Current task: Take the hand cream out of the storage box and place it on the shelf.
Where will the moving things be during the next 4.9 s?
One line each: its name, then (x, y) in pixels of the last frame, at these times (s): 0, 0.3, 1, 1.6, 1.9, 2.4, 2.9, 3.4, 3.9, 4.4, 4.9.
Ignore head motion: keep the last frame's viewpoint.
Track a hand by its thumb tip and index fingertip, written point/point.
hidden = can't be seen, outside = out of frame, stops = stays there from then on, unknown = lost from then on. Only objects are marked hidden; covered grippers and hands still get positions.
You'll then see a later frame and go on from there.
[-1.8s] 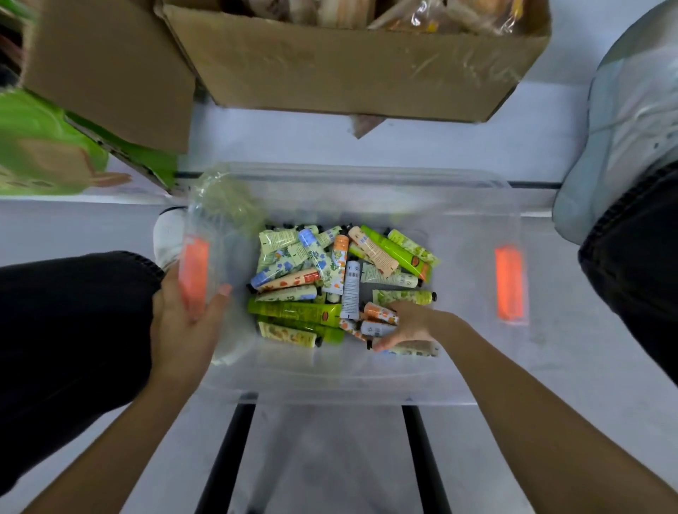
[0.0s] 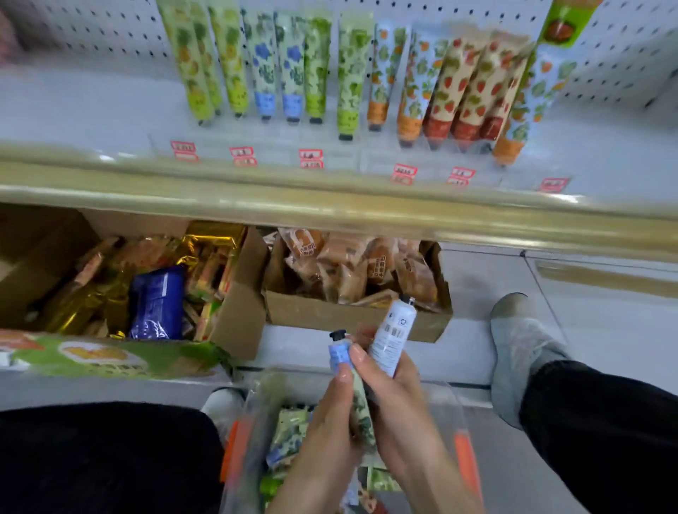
orange-print hand cream tube: (392, 337) (398, 303) (444, 198) (402, 135) (479, 50) (431, 13) (396, 61) (392, 88) stops
orange-print hand cream tube: hidden hidden (403, 115) (291, 122) (279, 47) (267, 49) (256, 55) (274, 64) (284, 75) (312, 67) (459, 1)
blue floral hand cream tube: (353, 390) (356, 369) (335, 264) (259, 179) (237, 91) (231, 92) (215, 94) (233, 98) (237, 108) (265, 114) (277, 121)
right hand: (346, 357)/(347, 343) (343, 310)/(354, 291) (368, 186)/(316, 184) (334, 117)/(328, 82) outside/(442, 91) outside (391, 16)/(413, 6) (383, 44)/(400, 28) outside (312, 75)/(319, 92) (457, 43)/(428, 53)

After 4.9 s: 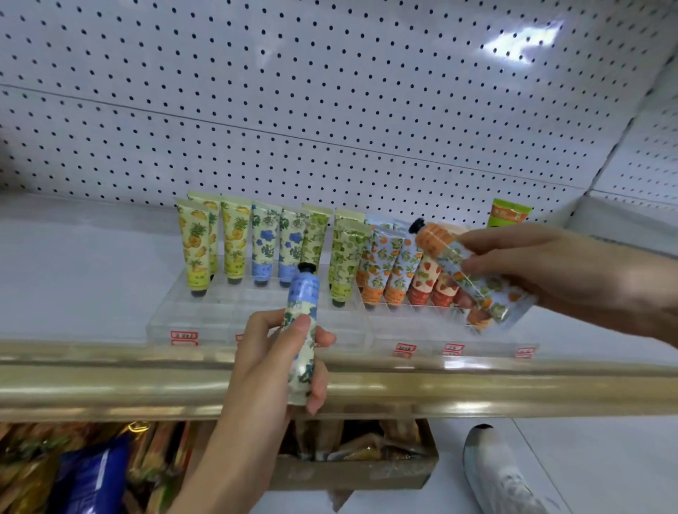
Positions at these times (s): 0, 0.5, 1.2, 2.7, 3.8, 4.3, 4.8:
orange-print hand cream tube: (471, 273) (434, 264) (417, 287) stops
blue floral hand cream tube: (301, 331) (318, 328) (322, 321) (279, 246) (290, 257) stops
left hand: (304, 313)/(309, 322) (335, 338)/(326, 310) (319, 310)/(322, 298) (182, 349)/(178, 289) outside/(267, 430) outside outside
right hand: (456, 276)/(430, 275) (434, 255)/(441, 253) (417, 269)/(424, 256) (282, 217)/(297, 214) (362, 431)/(328, 309) outside outside

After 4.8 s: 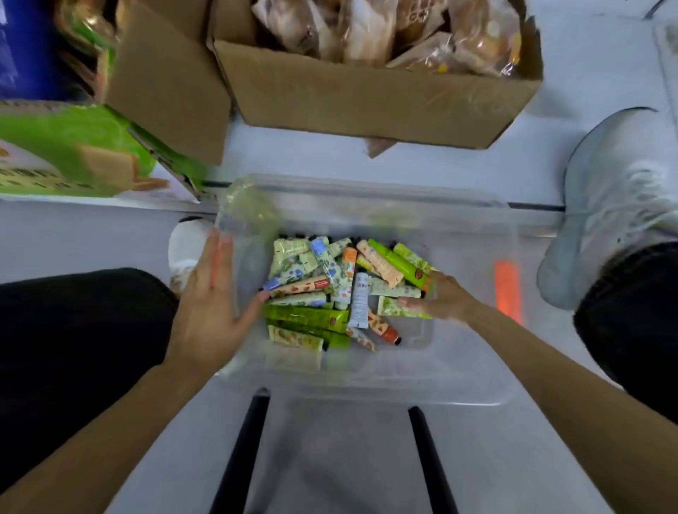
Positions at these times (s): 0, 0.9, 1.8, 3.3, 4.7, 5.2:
strawberry-print hand cream tube: (379, 264) (379, 264) (379, 264) outside hidden hidden
yellow pineapple-print hand cream tube: hidden hidden (337, 268) (382, 103) hidden hidden
left hand: (266, 288)/(227, 238) (261, 287)/(223, 237) (263, 284)/(225, 234) (244, 54)/(388, 92) unknown
right hand: (395, 303)/(406, 275) (342, 271)/(350, 276) (306, 277)/(322, 279) (310, 45)/(267, 78) unknown

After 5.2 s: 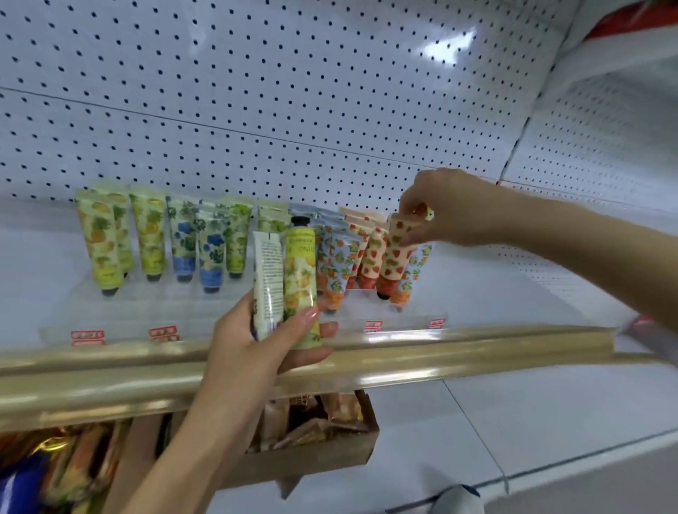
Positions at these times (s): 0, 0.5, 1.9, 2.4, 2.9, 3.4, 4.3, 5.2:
strawberry-print hand cream tube: (397, 254) (368, 267) hidden (362, 276) stops
yellow pineapple-print hand cream tube: (301, 282) (303, 283) (294, 286) (255, 219) (164, 218) (158, 238) (154, 248) (154, 248)
blue floral hand cream tube: (268, 286) (268, 289) (257, 300) (127, 293) (55, 292) (31, 290) (71, 276) (180, 253)
left hand: (316, 314)/(305, 278) (311, 316)/(306, 281) (305, 324)/(297, 289) (112, 279)/(139, 291) (10, 293)/(15, 275) outside outside/(6, 276) (80, 299)/(98, 278)
right hand: (392, 243)/(409, 228) (363, 254)/(375, 240) (280, 272)/(295, 286) (222, 217)/(221, 226) (142, 225)/(149, 204) (125, 242)/(161, 204) (123, 207)/(130, 185) (137, 226)/(162, 219)

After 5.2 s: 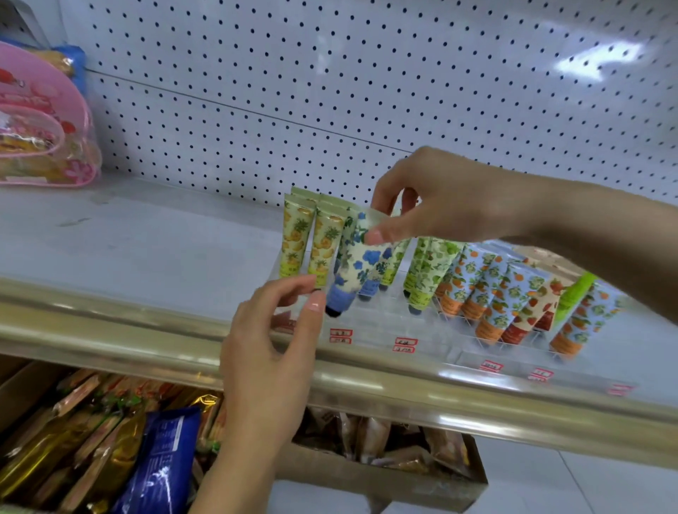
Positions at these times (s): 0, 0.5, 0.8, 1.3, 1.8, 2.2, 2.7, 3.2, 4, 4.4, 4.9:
blue floral hand cream tube: (358, 262) (362, 237) (354, 251) (352, 255) (338, 253) stops
left hand: (319, 297)/(320, 278) (327, 320)/(290, 267) (331, 320)/(291, 274) (332, 321)/(297, 279) (366, 403)/(337, 327) outside outside outside outside outside outside
right hand: (358, 236)/(378, 233) (361, 210)/(378, 205) (350, 229)/(370, 219) (347, 231)/(359, 217) (428, 371)/(391, 263) outside/(446, 506) outside outside outside outside outside

